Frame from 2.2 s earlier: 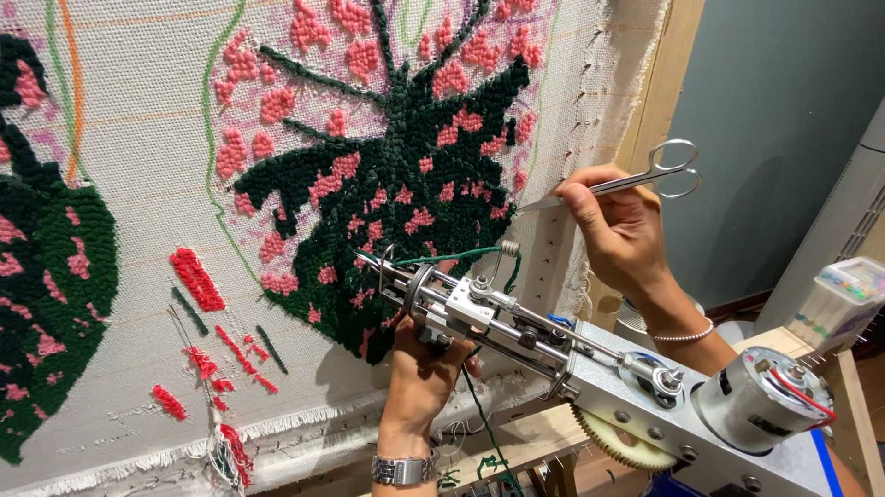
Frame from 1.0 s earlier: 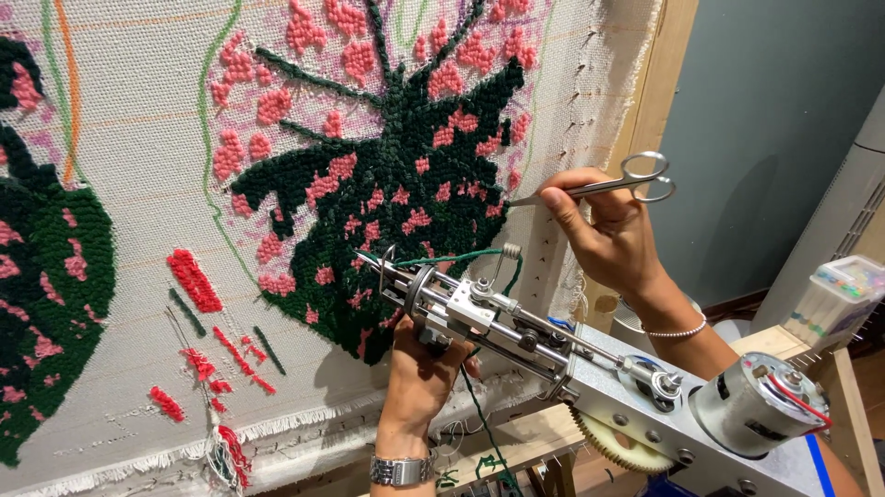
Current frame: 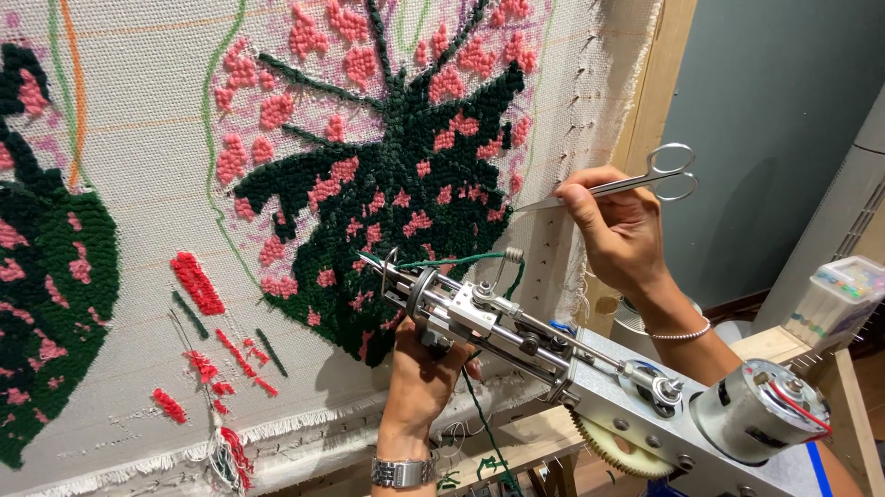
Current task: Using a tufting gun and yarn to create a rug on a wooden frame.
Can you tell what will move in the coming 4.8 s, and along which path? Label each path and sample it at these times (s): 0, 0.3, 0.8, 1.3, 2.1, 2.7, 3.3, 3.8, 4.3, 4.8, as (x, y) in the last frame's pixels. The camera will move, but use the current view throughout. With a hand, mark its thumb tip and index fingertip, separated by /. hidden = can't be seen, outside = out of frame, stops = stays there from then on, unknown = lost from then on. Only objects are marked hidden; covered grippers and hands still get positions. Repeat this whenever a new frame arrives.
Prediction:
small silver scissors: (619, 185) (613, 187) (611, 188) (605, 191) (609, 190) (610, 190) (600, 195) stops
left hand: (470, 343)/(460, 323) (468, 341)/(460, 326) (468, 343)/(459, 315) (466, 345)/(454, 317) (469, 343)/(455, 320) (468, 345)/(453, 316) (470, 347)/(454, 327) (470, 345)/(454, 322) (469, 346)/(442, 336) (469, 348)/(453, 332)
right hand: (569, 195)/(564, 195) (558, 198)/(553, 197) (560, 199)/(553, 198) (552, 201)/(549, 198) (558, 200)/(551, 197) (559, 198)/(554, 199) (546, 204)/(543, 198) stops

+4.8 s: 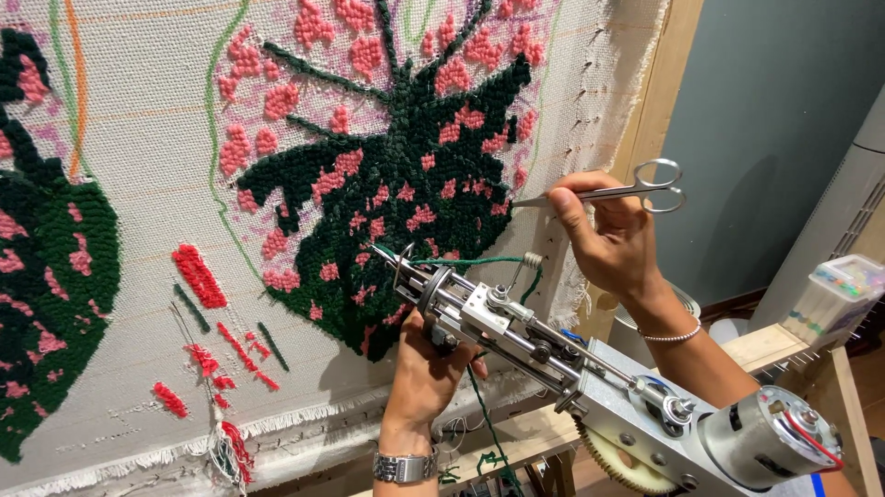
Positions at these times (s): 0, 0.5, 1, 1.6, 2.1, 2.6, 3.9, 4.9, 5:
tufting gun with blue handle: (626, 403) (627, 405) (627, 406) (628, 409) (630, 402) (671, 407) (698, 312) (714, 309) (719, 302)
small silver scissors: (613, 192) (618, 192) (619, 192) (612, 194) (677, 210) (552, 424) (565, 438) stops
dark green yarn strand: (478, 261) (481, 262) (483, 263) (484, 263) (485, 257) (498, 241) (547, 269) (554, 261) (566, 251)
left hand: (472, 343)/(456, 326) (473, 342)/(456, 327) (472, 345)/(451, 333) (472, 346)/(447, 336) (471, 340)/(441, 333) (498, 338)/(479, 299) (468, 326)/(442, 265) (466, 316)/(477, 294) (482, 327)/(487, 298)
right hand: (557, 197)/(555, 192) (563, 196)/(560, 196) (564, 198)/(559, 196) (556, 198)/(554, 193) (636, 213)/(613, 224) (563, 427)/(556, 412) (831, 382)/(750, 373) (855, 376)/(764, 364) (859, 372)/(770, 360)

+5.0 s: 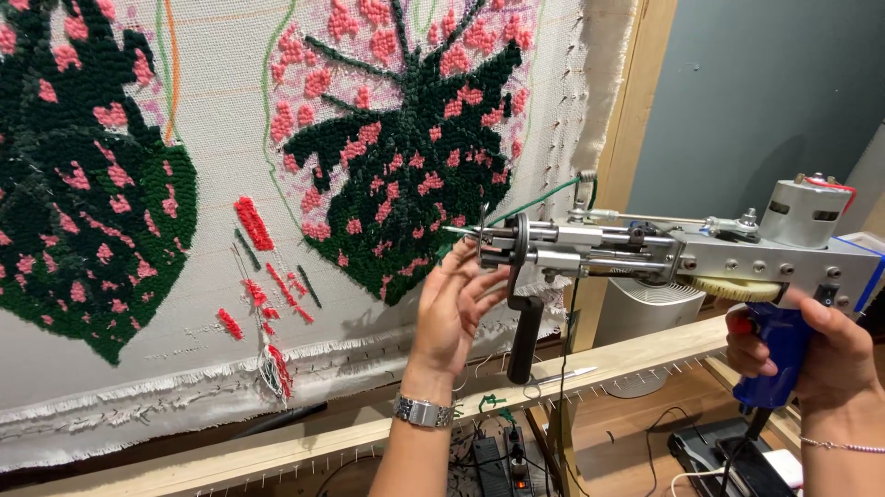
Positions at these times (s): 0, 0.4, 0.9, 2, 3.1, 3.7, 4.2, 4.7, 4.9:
tufting gun with blue handle: (697, 258) (665, 269) (662, 265) (671, 260) (692, 242) (696, 230) (682, 226) (648, 233) (649, 229)
dark green yarn strand: (536, 200) (510, 217) (505, 213) (516, 211) (547, 184) (558, 164) (554, 162) (543, 155) (544, 153)
left hand: (468, 260)/(476, 242) (560, 299)/(556, 295) (554, 308)/(553, 276) (572, 311)/(583, 308) (584, 293)/(586, 299) (596, 275)/(578, 268) (587, 269)/(569, 263) (552, 252)/(554, 253) (547, 251)/(553, 254)
right hand: (817, 311)/(744, 309) (787, 326)/(711, 335) (783, 321)/(694, 321) (799, 320)/(726, 319) (824, 308)/(782, 296) (839, 308)/(789, 303) (819, 304)/(774, 291) (722, 325)/(708, 313) (725, 317)/(702, 317)

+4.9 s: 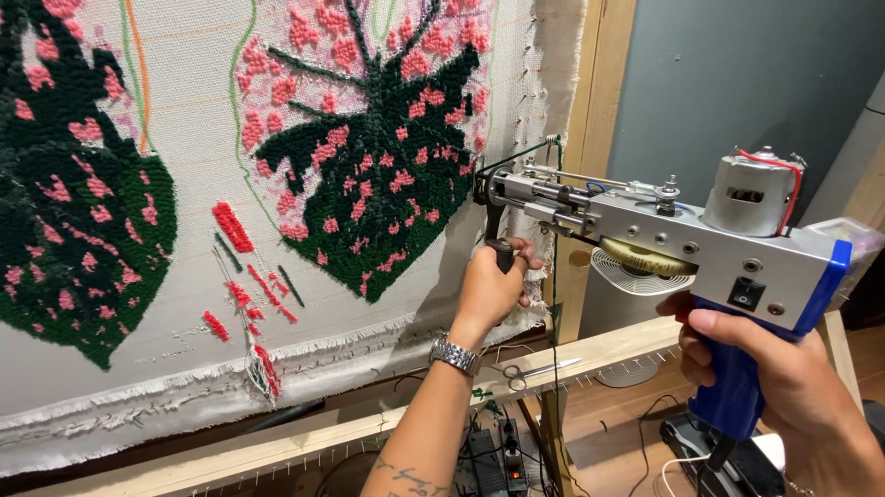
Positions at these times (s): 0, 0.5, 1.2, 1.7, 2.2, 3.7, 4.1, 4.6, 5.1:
tufting gun with blue handle: (625, 226) (633, 220) (649, 211) (698, 214) (701, 214) hidden (658, 220) (659, 227) (653, 221)
dark green yarn strand: (519, 153) (524, 147) (522, 132) (558, 131) (558, 132) hidden (524, 155) stops
left hand: (527, 251)/(533, 253) (526, 250)/(528, 233) (533, 240)/(537, 232) (594, 256)/(606, 228) (598, 255)/(603, 218) (514, 263)/(527, 239) (570, 274)/(582, 264) (587, 274)/(587, 279) (578, 273)/(584, 276)
right hand: (698, 313)/(678, 313) (711, 310)/(691, 310) (736, 305)/(701, 289) (807, 334)/(753, 305) (853, 310)/(792, 289) unknown

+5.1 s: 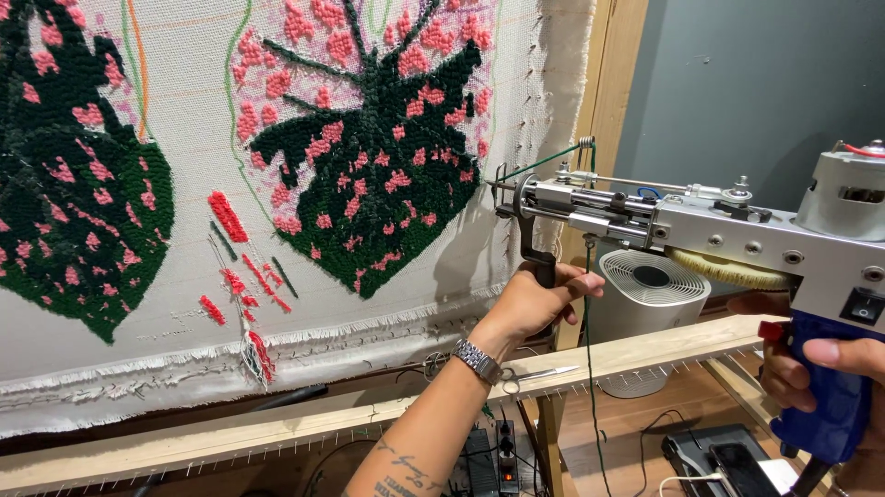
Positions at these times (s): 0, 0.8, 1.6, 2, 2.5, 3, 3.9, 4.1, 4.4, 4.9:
tufting gun with blue handle: (678, 228) (661, 222) (653, 223) (641, 227) (648, 223) (654, 213) (732, 222) (749, 219) (712, 226) (693, 226)
dark green yarn strand: (541, 162) (535, 158) (529, 158) (534, 154) (536, 149) (544, 138) (575, 137) (588, 129) (568, 153) (557, 158)
left hand: (591, 279)/(599, 283) (585, 273)/(586, 272) (581, 272)/(579, 274) (554, 264)/(561, 265) (545, 246)/(559, 254) (549, 235)/(562, 241) (602, 267)/(624, 267) (613, 278)/(628, 279) (604, 282)/(621, 283) (597, 290)/(609, 292)
right hand: (816, 351)/(751, 319) (794, 344)/(740, 320) (782, 346)/(738, 330) (747, 349)/(722, 323) (749, 346)/(723, 312) (762, 335)/(722, 306) (844, 372)/(779, 325) (841, 368)/(773, 322) (848, 365)/(772, 318) (837, 358)/(759, 316)

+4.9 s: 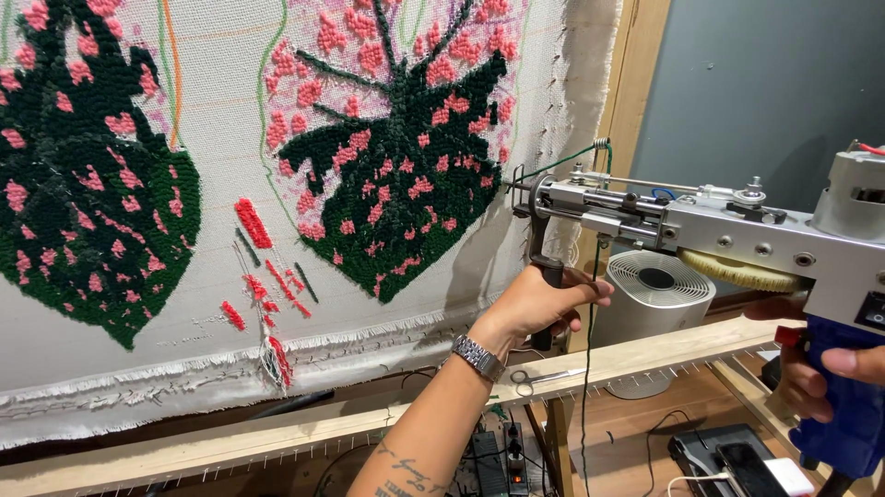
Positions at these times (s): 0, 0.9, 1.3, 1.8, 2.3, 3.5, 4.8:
tufting gun with blue handle: (689, 229) (684, 229) (661, 216) (669, 226) (682, 234) (671, 223) (662, 199)
dark green yarn strand: (557, 163) (555, 164) (548, 152) (553, 156) (562, 162) (552, 155) (557, 127)
left hand: (598, 291)/(610, 293) (598, 288)/(609, 282) (582, 271)/(594, 269) (582, 276)/(593, 272) (594, 281)/(606, 278) (590, 269)/(596, 269) (573, 242)/(584, 237)
right hand: (826, 355)/(751, 316) (821, 356)/(751, 314) (787, 344)/(741, 321) (797, 360)/(748, 338) (822, 371)/(766, 336) (806, 349)/(760, 328) (789, 329)/(746, 307)

